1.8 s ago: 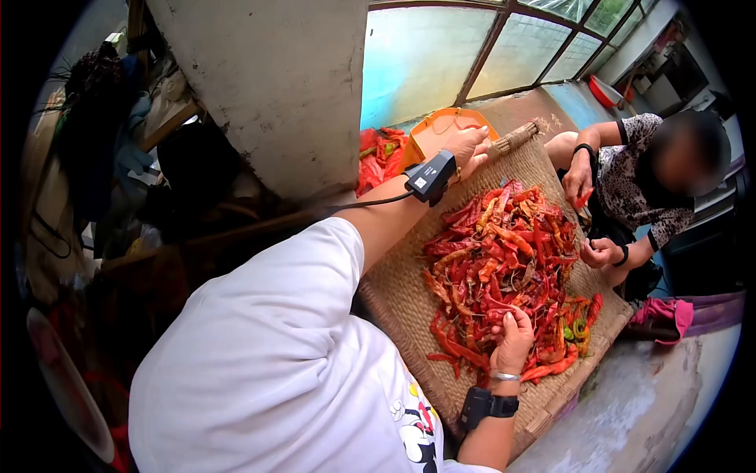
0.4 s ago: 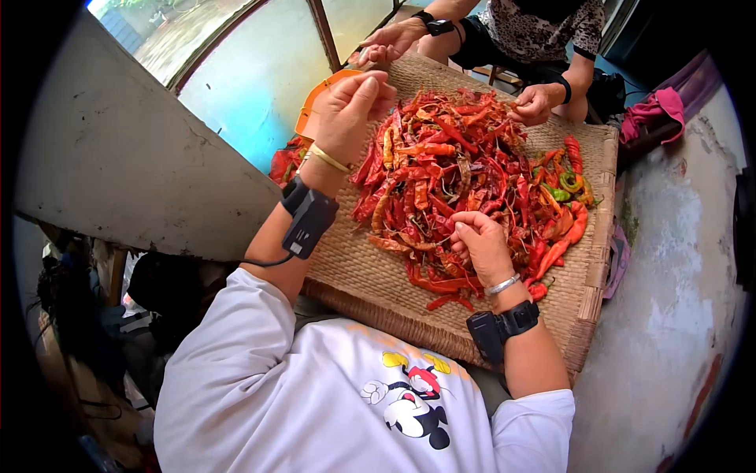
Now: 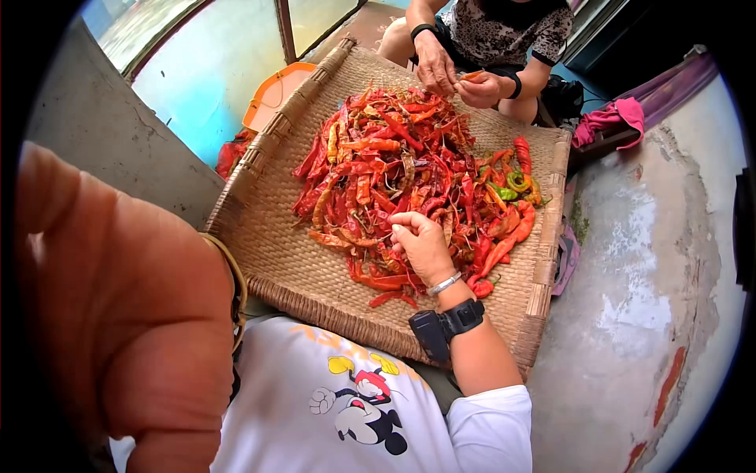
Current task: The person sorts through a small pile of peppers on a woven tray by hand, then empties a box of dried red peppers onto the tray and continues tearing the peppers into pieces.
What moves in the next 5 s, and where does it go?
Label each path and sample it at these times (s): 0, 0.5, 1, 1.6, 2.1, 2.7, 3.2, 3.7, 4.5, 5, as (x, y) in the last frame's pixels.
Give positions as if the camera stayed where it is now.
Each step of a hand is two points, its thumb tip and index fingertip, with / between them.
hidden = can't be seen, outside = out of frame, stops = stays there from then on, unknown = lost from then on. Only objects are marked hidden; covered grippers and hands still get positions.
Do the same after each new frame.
right hand: (394, 223)/(390, 218) (395, 227)/(392, 220) (454, 206)/(462, 194) (434, 226)/(439, 202) (441, 217)/(441, 200) (425, 229)/(422, 218) (431, 213)/(423, 219) (413, 214)/(406, 222) (410, 221)/(415, 209) (414, 221)/(421, 202)

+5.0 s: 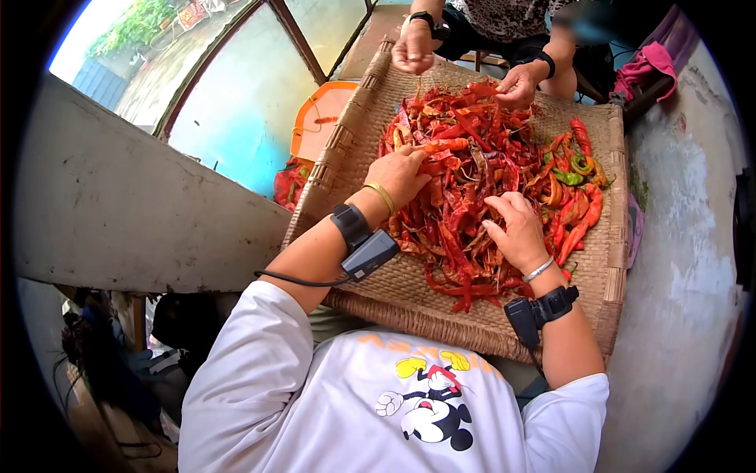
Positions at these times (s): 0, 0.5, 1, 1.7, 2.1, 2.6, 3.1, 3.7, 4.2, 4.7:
dark red dried pepper: hidden hidden hidden (435, 135) (318, 111) hidden hidden hidden hidden hidden
slender dried red pepper: hidden hidden hidden hidden hidden hidden (487, 199) (475, 203) (486, 194) (469, 209)
left hand: (428, 167)/(424, 151) (405, 163)/(399, 166) (351, 106)/(354, 109) (440, 157)/(440, 163) (339, 102)/(345, 101) (456, 219)/(477, 195) (455, 217)/(469, 202) (402, 128)/(398, 109) (446, 202)/(448, 195) (335, 92)/(338, 90)
right hand: (488, 221)/(491, 201) (496, 209)/(495, 205) (491, 214)/(487, 208) (491, 209)/(482, 205) (464, 283)/(462, 269) (484, 233)/(479, 227) (499, 214)/(490, 205) (492, 219)/(483, 209) (509, 204)/(501, 195) (494, 214)/(485, 207)

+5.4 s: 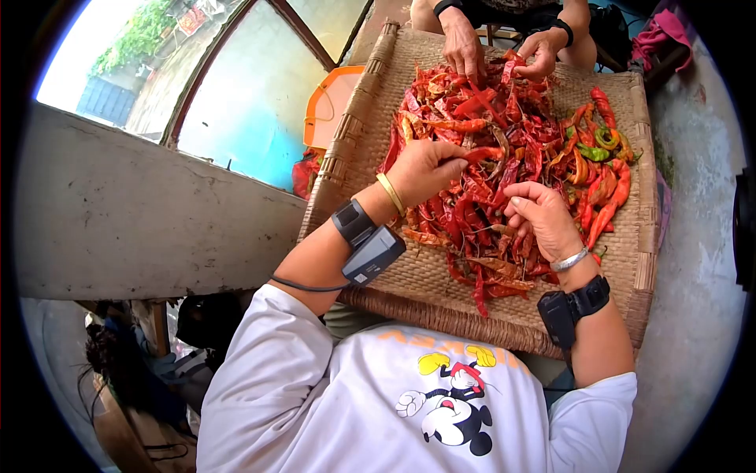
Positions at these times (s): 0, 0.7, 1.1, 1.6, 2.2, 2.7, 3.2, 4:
slender dried red pepper: (482, 155) (372, 75) hidden hidden hidden hidden hidden hidden
short dried red pepper: hidden hidden (493, 223) (487, 193) (342, 75) hidden hidden hidden
brownish dried pepper: hidden hidden hidden hidden hidden (495, 210) (435, 108) hidden
left hand: (464, 162)/(466, 158) (359, 88)/(357, 84) (473, 236)/(488, 220) (468, 216)/(472, 210) (340, 76)/(340, 75) (487, 196)/(489, 185) (436, 115)/(446, 124) (360, 96)/(361, 91)
right hand: (515, 196)/(505, 189) (500, 226)/(494, 216) (511, 238)/(505, 223) (507, 271)/(506, 253) (507, 254)/(508, 248) (511, 194)/(500, 196) (516, 220)/(509, 198) (518, 195)/(524, 193)

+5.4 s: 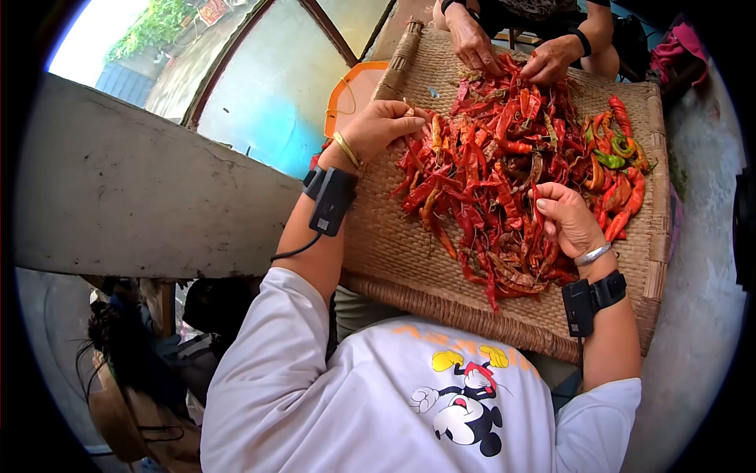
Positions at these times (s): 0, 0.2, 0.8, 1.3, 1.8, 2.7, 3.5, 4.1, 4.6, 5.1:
thin dried red pepper: (412, 124) (373, 88) hidden hidden hidden hidden hidden hidden hidden hidden
left hand: (422, 118)/(426, 121) (358, 71)/(361, 71) (419, 191)/(422, 181) (365, 77)/(375, 83) (458, 154)/(451, 135) (468, 144)/(478, 127) (393, 84)/(399, 87) (479, 219)/(499, 200) (451, 181)/(454, 178) (479, 202)/(479, 198)
right hand: (539, 196)/(533, 189) (537, 194)/(533, 194) (536, 193)/(532, 197) (532, 195)/(530, 201) (529, 204)/(527, 201) (541, 184)/(535, 178) (535, 185)/(527, 181) (536, 225)/(545, 199) (547, 234)/(548, 219) (546, 235)/(543, 217)

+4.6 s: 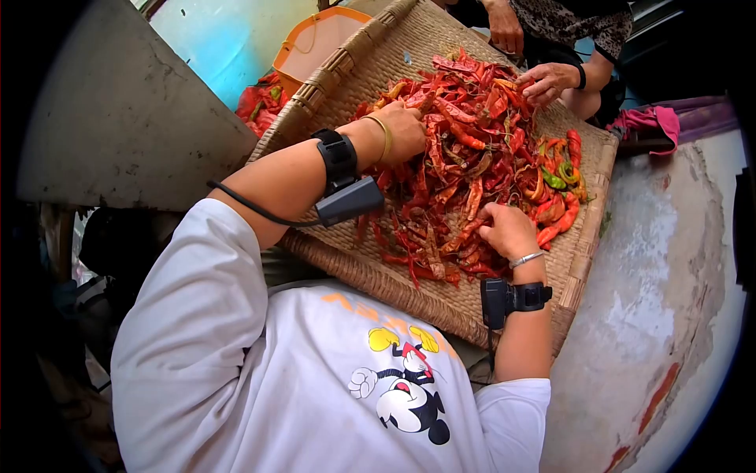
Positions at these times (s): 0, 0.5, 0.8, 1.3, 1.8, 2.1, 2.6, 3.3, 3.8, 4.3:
plump orange-red pepper: (467, 138) (467, 138) (467, 138) (467, 138) (467, 138) (467, 138) (467, 138) (467, 138) (470, 146) (478, 188)
glossy red pointed pepper: hidden hidden hidden (477, 263) (480, 271) (485, 261) (485, 257) (485, 216) (471, 136) (461, 210)
left hand: (403, 149)/(407, 147) (430, 178)/(430, 174) (423, 199)/(434, 197) (415, 187)/(417, 183) (410, 216)/(416, 205) (417, 219)/(434, 211) (445, 229)/(468, 218) (447, 222)/(447, 205) (444, 142)/(446, 129) (437, 188)/(444, 181)
right hand: (484, 226)/(488, 214) (488, 228)/(488, 210) (446, 278)/(436, 270) (492, 228)/(488, 210) (484, 263)/(499, 258) (481, 253)/(494, 253) (472, 238)/(475, 250) (486, 195)/(477, 204) (495, 192)/(494, 186) (495, 188)/(501, 166)

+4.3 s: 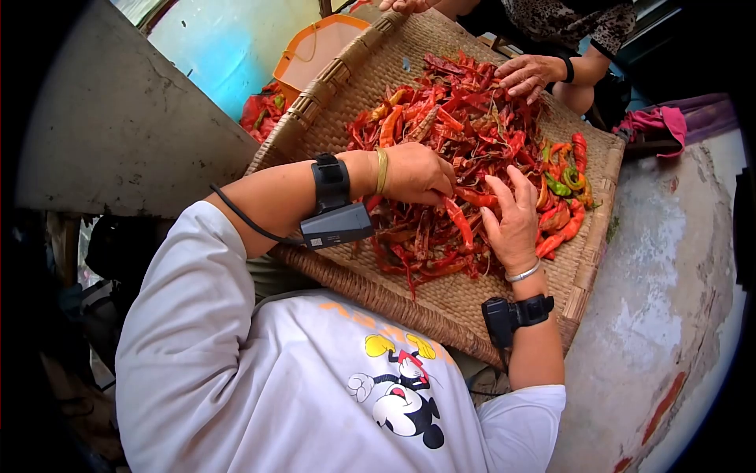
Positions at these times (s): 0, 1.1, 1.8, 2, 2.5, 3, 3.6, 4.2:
plump orange-red pepper: (477, 197) (475, 175) (400, 45) (319, 51) hidden hidden hidden hidden
wrinkled orange dried pepper: hidden hidden hidden hidden hidden (486, 250) (495, 194) (433, 77)
left hand: (434, 198)/(442, 191) (466, 205)/(472, 198) (394, 37)/(411, 51) (365, 30)/(379, 39) (415, 236)/(436, 226) (436, 209)/(446, 204) (460, 178)/(456, 172) (442, 87)/(445, 100)
right hand: (494, 198)/(499, 175) (476, 202)/(461, 197) (484, 209)/(478, 207) (497, 211)/(498, 209) (484, 249)/(498, 244) (495, 259)/(504, 259) (513, 204)/(511, 213) (481, 249)/(485, 239)

